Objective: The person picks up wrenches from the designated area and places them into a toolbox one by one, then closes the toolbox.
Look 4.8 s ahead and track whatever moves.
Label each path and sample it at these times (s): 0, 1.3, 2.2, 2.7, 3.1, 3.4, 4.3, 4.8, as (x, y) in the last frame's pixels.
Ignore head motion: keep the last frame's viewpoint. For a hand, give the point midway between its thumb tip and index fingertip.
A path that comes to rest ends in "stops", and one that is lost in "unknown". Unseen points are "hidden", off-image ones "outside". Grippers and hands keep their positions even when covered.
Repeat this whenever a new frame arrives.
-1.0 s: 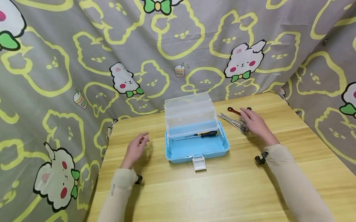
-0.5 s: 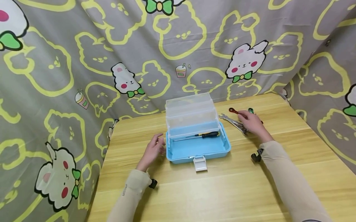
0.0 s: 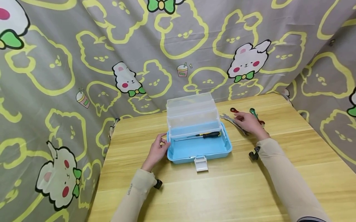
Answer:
medium silver open-end wrench: (235, 124) (234, 126) (232, 131) (232, 132) (230, 131) (230, 132) (231, 129) (232, 122)
right hand: (235, 117) (234, 124) (229, 127) (231, 126) (232, 132) (230, 133) (232, 131) (232, 123)

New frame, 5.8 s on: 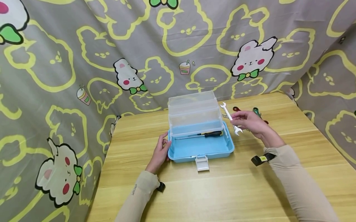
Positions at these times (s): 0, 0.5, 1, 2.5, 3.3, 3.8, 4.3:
medium silver open-end wrench: (231, 119) (223, 123) (215, 125) (199, 122) (196, 121) stops
right hand: (232, 120) (224, 125) (216, 125) (204, 119) stops

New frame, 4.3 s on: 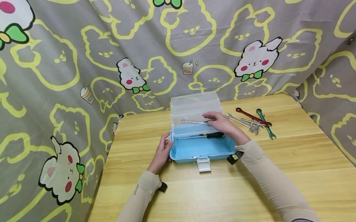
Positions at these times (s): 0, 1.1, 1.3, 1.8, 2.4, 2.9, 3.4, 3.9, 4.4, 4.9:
large silver open-end wrench: (243, 124) (243, 124) (243, 124) (242, 122) (241, 124) (241, 126) (242, 128) (243, 126) (241, 117) (241, 112)
right hand: (206, 119) (242, 115) (247, 119) (244, 124) (245, 126) (244, 127) (245, 130) (245, 128) (245, 121) (244, 116)

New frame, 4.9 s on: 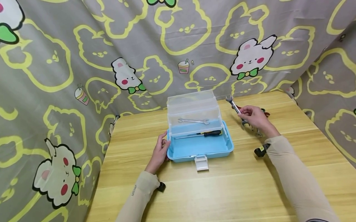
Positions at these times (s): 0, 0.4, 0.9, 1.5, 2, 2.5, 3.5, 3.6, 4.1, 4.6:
large silver open-end wrench: (238, 110) (238, 108) (235, 106) (226, 112) (217, 118) (211, 124) (201, 123) (201, 123) (199, 122) (197, 123)
right hand: (240, 114) (240, 111) (237, 109) (230, 115) (222, 120) (216, 123) (204, 122) (204, 122) (207, 122) (209, 123)

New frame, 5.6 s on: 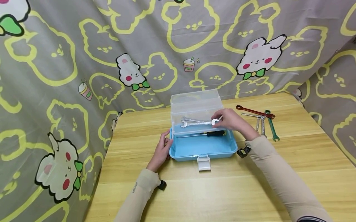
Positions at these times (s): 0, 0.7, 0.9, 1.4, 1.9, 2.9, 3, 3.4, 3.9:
right hand: (213, 124) (212, 124) (212, 123) (212, 121) (213, 123) (222, 114) (229, 112) (256, 119) (263, 123)

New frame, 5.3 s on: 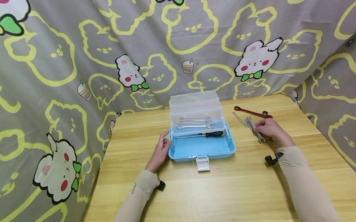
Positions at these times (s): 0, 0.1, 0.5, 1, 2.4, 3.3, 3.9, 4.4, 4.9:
small silver open-end wrench: (256, 131) (254, 129) (247, 122) (240, 119) (217, 124) (206, 121) (204, 118) (199, 118) (201, 116)
right hand: (255, 128) (254, 127) (246, 120) (240, 117) (217, 122) (207, 121) (207, 120) (205, 119) (209, 118)

